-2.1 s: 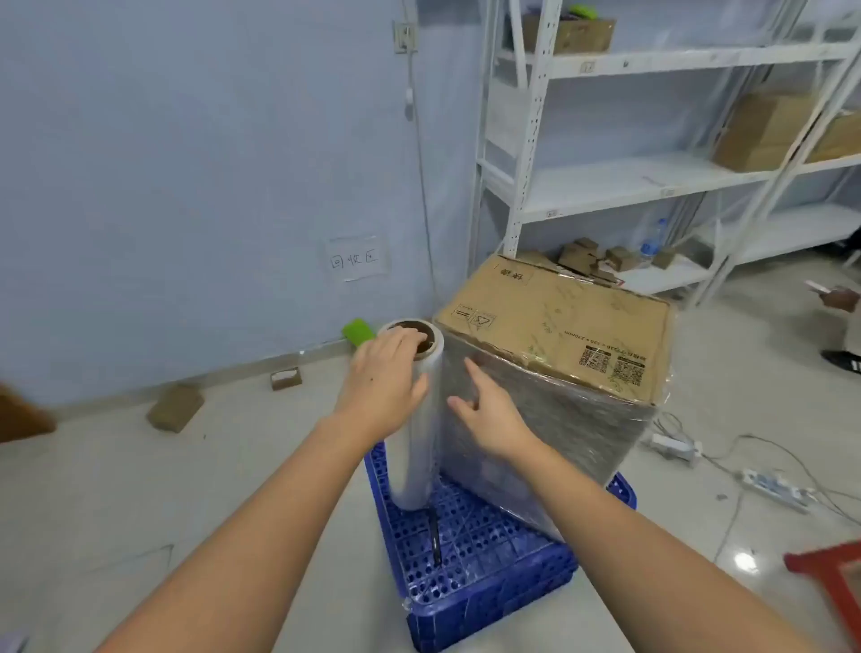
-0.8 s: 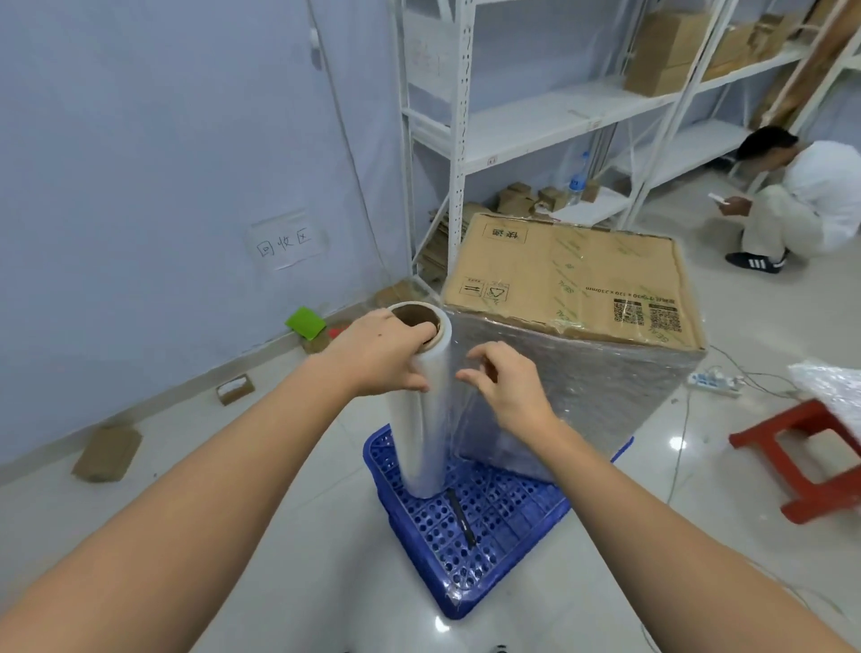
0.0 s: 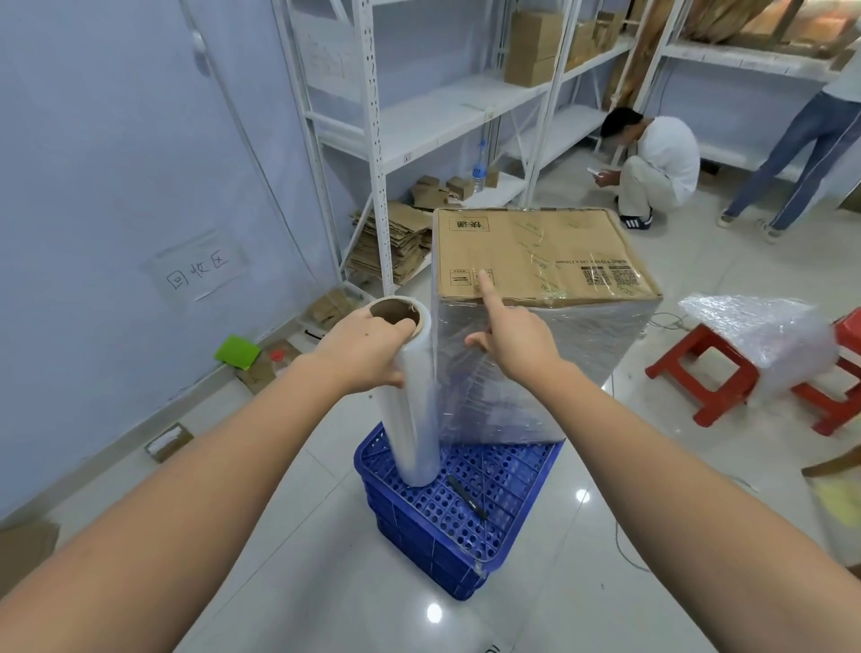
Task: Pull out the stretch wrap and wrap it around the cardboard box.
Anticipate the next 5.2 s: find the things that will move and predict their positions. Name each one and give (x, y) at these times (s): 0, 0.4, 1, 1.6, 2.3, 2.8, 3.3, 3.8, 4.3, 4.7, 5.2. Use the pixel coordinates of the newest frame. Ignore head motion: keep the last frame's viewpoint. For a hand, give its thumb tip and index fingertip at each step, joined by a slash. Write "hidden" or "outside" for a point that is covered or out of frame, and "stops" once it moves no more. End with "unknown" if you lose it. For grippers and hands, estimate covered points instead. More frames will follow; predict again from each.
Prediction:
roll of clear stretch wrap: (410, 401) (404, 391) (385, 392) (383, 385) (391, 383) (392, 380) (389, 378) (390, 380) stops
left hand: (405, 377)/(394, 345) (400, 354)/(390, 307) (397, 349)/(388, 319) (426, 321)/(398, 278) (453, 312)/(436, 297) stops
right hand: (468, 337)/(483, 270) (477, 334)/(480, 279) (483, 336)/(481, 280) (481, 323)/(479, 280) (480, 335)/(492, 281) (476, 357)/(497, 341) (458, 379)/(459, 387) (461, 389)/(463, 394) (457, 383)/(460, 389) (486, 331)/(489, 347) (489, 330)/(511, 302)

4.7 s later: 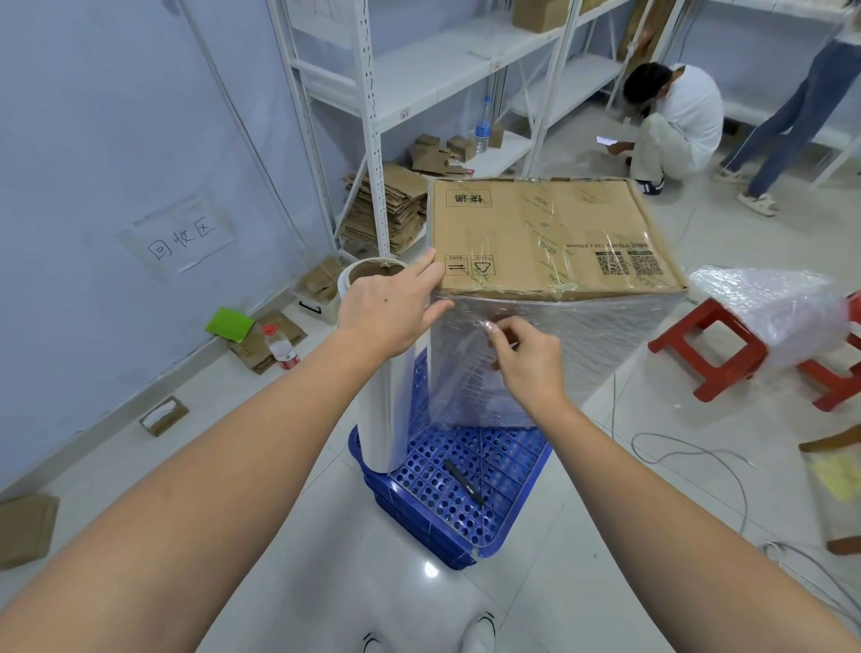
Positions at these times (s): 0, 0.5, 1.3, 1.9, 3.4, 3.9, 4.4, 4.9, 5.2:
roll of clear stretch wrap: (385, 380) (386, 381) (379, 381) (357, 379) (387, 351) (386, 347) (386, 351) stops
left hand: (453, 302)/(431, 284) (454, 301)/(431, 289) (388, 351)/(383, 286) (378, 355)/(372, 305) (445, 314)/(452, 263) (446, 313)/(451, 259) (443, 320)/(450, 260) (452, 319)/(451, 264) (455, 319)/(453, 264)
right hand: (489, 322)/(491, 338) (492, 321)/(517, 291) (490, 313)/(481, 272) (467, 319)/(487, 277) (441, 396)/(453, 396) (433, 394)/(432, 416) (441, 407)/(448, 417) (461, 406)/(462, 418) (450, 423)/(455, 426)

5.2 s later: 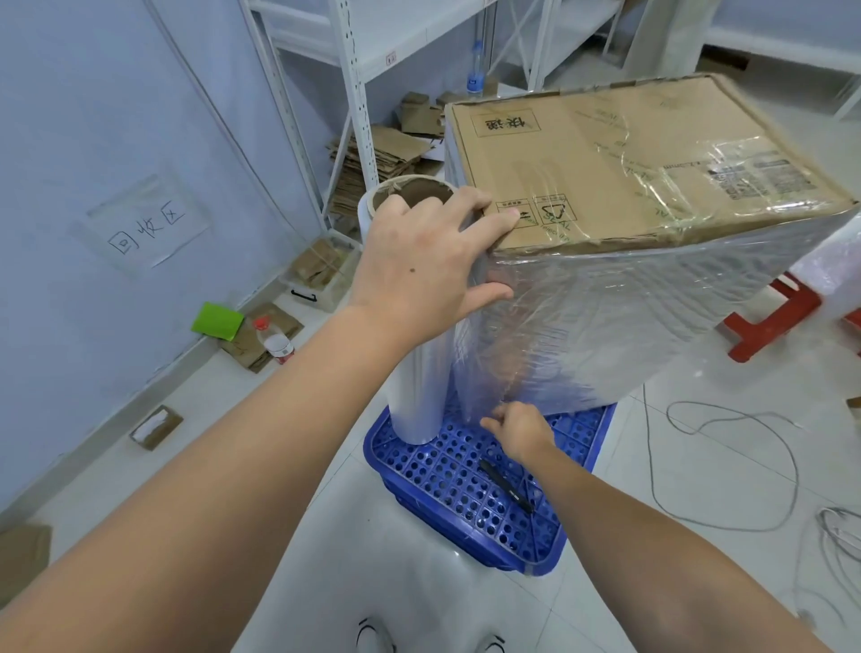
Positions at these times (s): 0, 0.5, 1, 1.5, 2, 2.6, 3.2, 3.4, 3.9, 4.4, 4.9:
roll of clear stretch wrap: (420, 347) (422, 348) (425, 350) (426, 347) (425, 351) (422, 350) (424, 353) (425, 355) (424, 357) (408, 362) (362, 346)
left hand: (506, 290)/(498, 210) (507, 291)/(498, 212) (503, 291)/(493, 213) (507, 288)/(496, 212) (510, 283)/(493, 213) (509, 270)/(495, 216) (510, 272)/(495, 222) (508, 278)/(494, 225) (507, 282)/(498, 227) (450, 299)/(494, 207) (390, 308)/(382, 256)
right hand: (486, 420)/(492, 424) (522, 426)/(525, 448) (542, 399)/(519, 397) (546, 372)/(520, 373) (572, 359)/(527, 368) (609, 328)/(548, 349) (618, 311)/(563, 337) (620, 295)/(552, 317) (557, 261)/(609, 174) (473, 292)/(526, 236) (487, 284)/(526, 259)

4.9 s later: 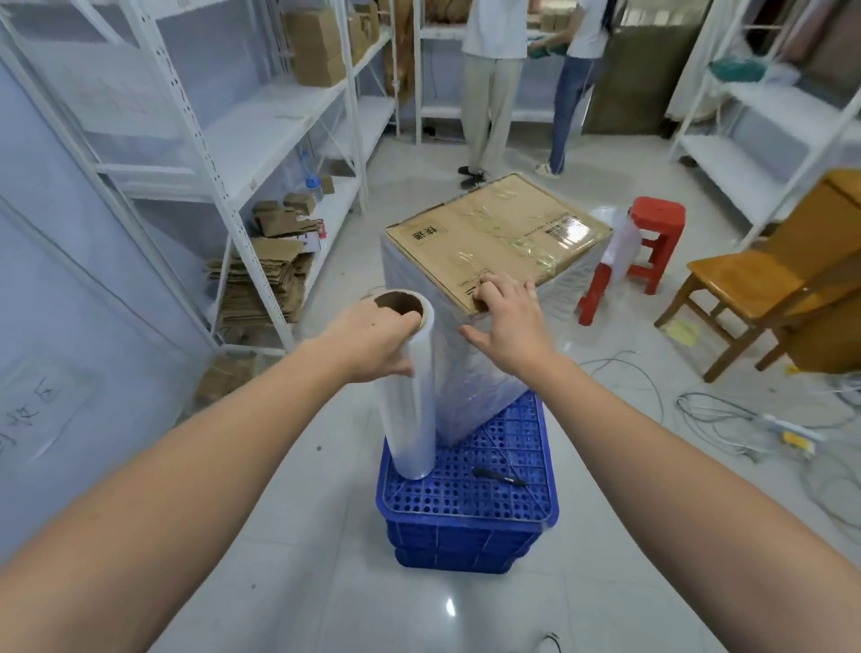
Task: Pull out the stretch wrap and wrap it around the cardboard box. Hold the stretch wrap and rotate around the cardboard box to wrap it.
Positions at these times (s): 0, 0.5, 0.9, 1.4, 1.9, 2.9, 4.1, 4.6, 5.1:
roll of clear stretch wrap: (408, 396) (394, 377) (392, 363) (363, 350) (357, 333) (361, 298) (345, 302) (351, 307) (362, 315)
large cardboard box: (487, 296) (487, 296) (487, 296) (487, 296) (487, 296) (487, 296) (487, 296) (478, 284) (478, 279)
left hand: (415, 365)/(399, 335) (428, 341)/(405, 311) (412, 342)/(431, 284) (363, 311)/(433, 256) (410, 266)/(454, 234) (369, 253)/(426, 255) (378, 277)/(437, 269) (386, 270)/(448, 260) (395, 305)/(463, 285)
right hand: (462, 328)/(478, 305) (448, 326)/(457, 278) (452, 315)/(458, 276) (357, 323)/(392, 328) (374, 307)/(382, 321) (396, 275)/(386, 300) (377, 282)/(369, 305) (374, 307)/(354, 312) (371, 320)/(362, 325)

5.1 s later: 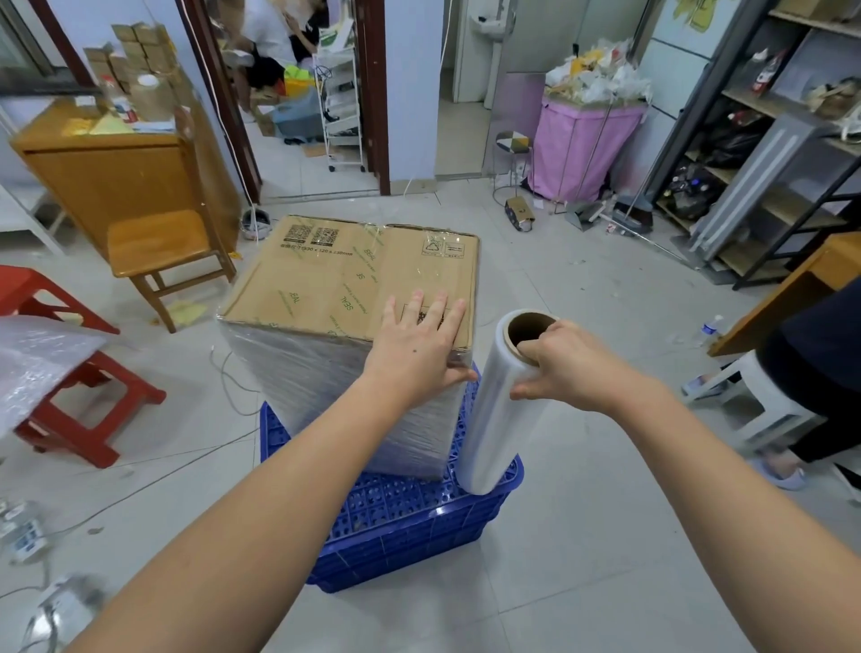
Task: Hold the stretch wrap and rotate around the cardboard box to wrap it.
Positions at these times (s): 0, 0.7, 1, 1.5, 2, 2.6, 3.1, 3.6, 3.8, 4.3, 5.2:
roll of clear stretch wrap: (503, 409) (491, 419) (488, 429) (488, 431) (484, 446) (483, 441) (474, 456) (441, 480) (432, 482) (417, 486) (403, 473)
large cardboard box: (358, 342) (359, 341) (359, 340) (359, 340) (359, 340) (361, 340) (371, 331) (369, 334) (372, 332) (381, 335) (381, 335)
left hand: (480, 373)/(458, 294) (450, 370)/(457, 292) (456, 361)/(458, 286) (456, 362)/(457, 286) (457, 362)/(458, 287) (458, 362)/(458, 288) (468, 348)/(463, 277) (463, 354)/(458, 280) (455, 365)/(458, 283) (331, 349)/(346, 282) (325, 340)/(336, 281)
right hand: (511, 389)/(547, 370) (498, 383)/(531, 374) (513, 418)/(540, 403) (459, 395)/(505, 383) (495, 447)/(540, 428) (466, 435)/(508, 408) (466, 446)/(504, 429) (443, 477)/(488, 457) (433, 476)/(469, 456) (458, 457)/(459, 445) (413, 443)/(452, 449)

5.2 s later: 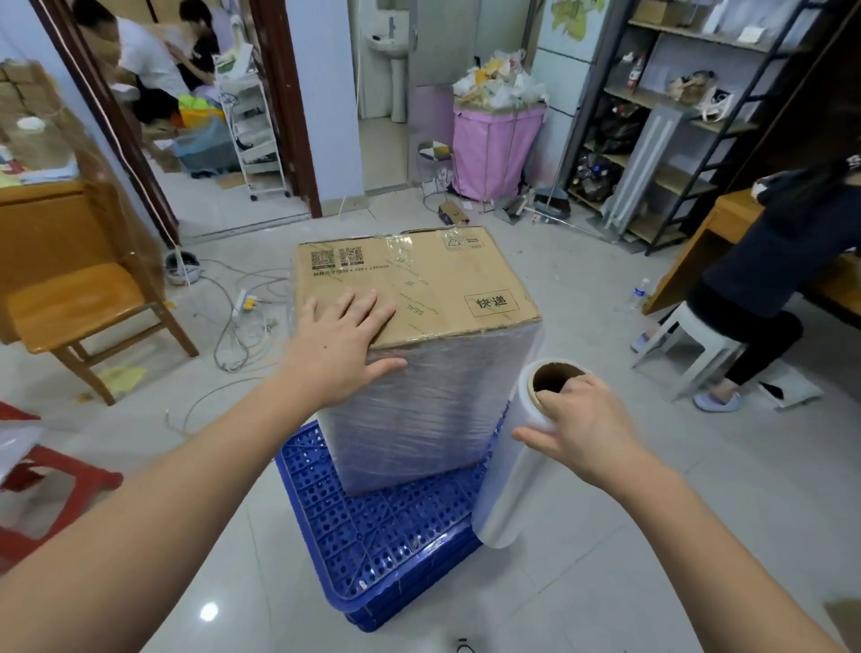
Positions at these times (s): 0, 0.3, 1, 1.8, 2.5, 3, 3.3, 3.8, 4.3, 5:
roll of clear stretch wrap: (519, 460) (505, 461) (488, 471) (392, 485) (358, 485) (350, 490) (335, 483) (316, 454) (291, 452) (279, 460)
left hand: (407, 355)/(392, 297) (380, 371)/(393, 304) (389, 352)/(393, 301) (389, 349)/(392, 301) (392, 349)/(394, 302) (389, 353)/(390, 304) (383, 358)/(392, 305) (302, 387)/(377, 313) (310, 385)/(380, 314) (311, 414)/(382, 331)
right hand: (515, 432)/(564, 424) (502, 412)/(549, 422) (511, 442)/(551, 451) (395, 452)/(428, 448) (338, 465)/(378, 464) (367, 455)/(376, 448) (319, 435)/(367, 438) (323, 412)/(351, 443) (314, 425)/(330, 459) (300, 449)/(312, 453)

